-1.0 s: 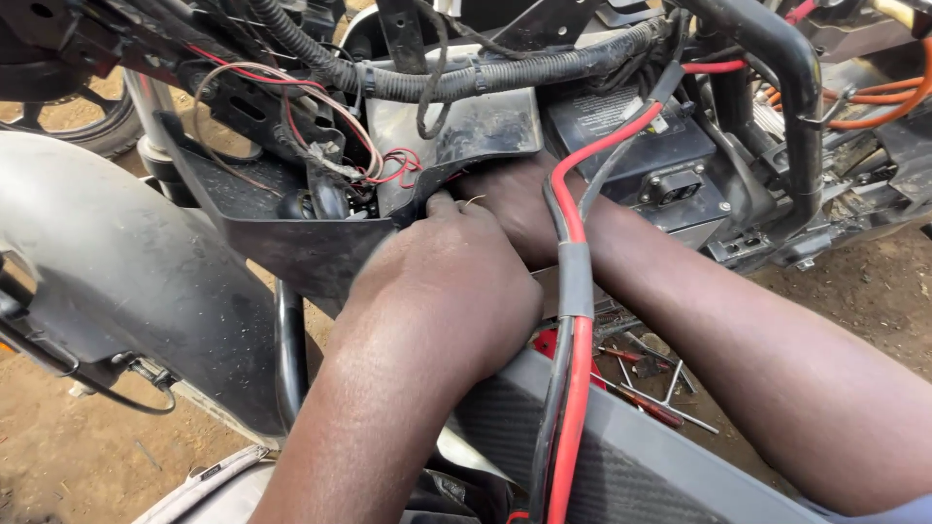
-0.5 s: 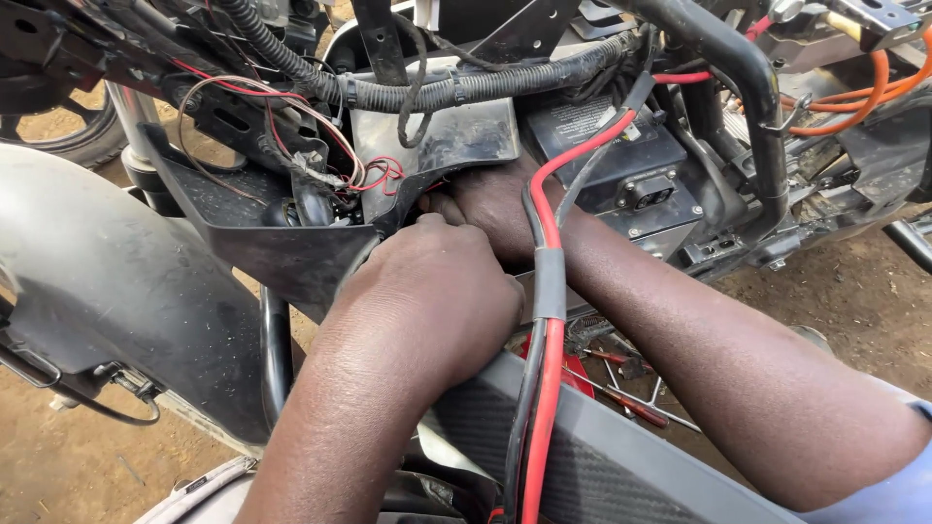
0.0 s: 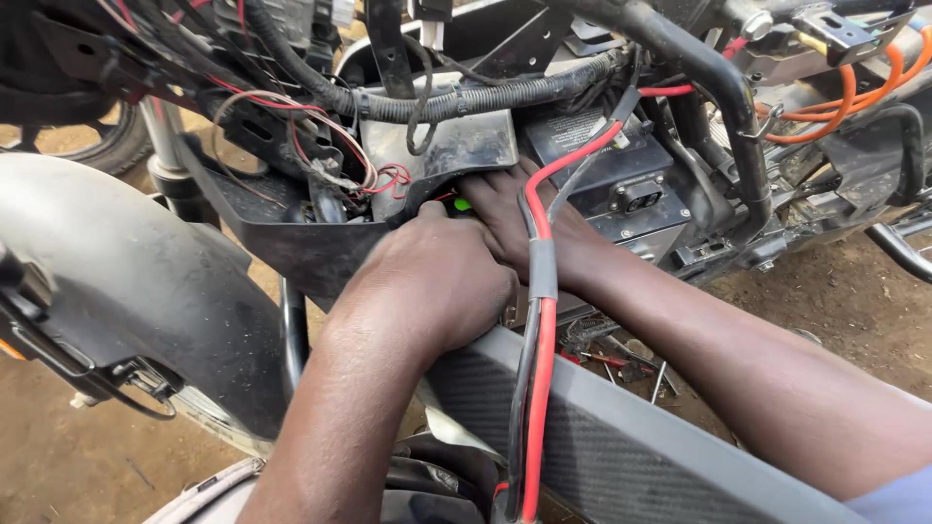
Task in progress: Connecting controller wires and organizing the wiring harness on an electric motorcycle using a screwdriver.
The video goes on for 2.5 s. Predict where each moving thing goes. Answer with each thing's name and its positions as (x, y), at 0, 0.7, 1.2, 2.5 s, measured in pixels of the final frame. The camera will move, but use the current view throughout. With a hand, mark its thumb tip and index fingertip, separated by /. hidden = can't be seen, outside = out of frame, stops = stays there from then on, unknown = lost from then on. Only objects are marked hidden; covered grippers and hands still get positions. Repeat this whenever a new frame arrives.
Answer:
carbon-fibre patterned side panel: (612, 448) (641, 453) (622, 431) (609, 324)
left hand: (497, 282)/(478, 256) (456, 268)/(458, 271) (524, 265)/(502, 223) (586, 240)/(553, 231)
right hand: (460, 230)/(458, 194) outside/(729, 482) (762, 522)/(738, 482) (784, 306)/(773, 283)

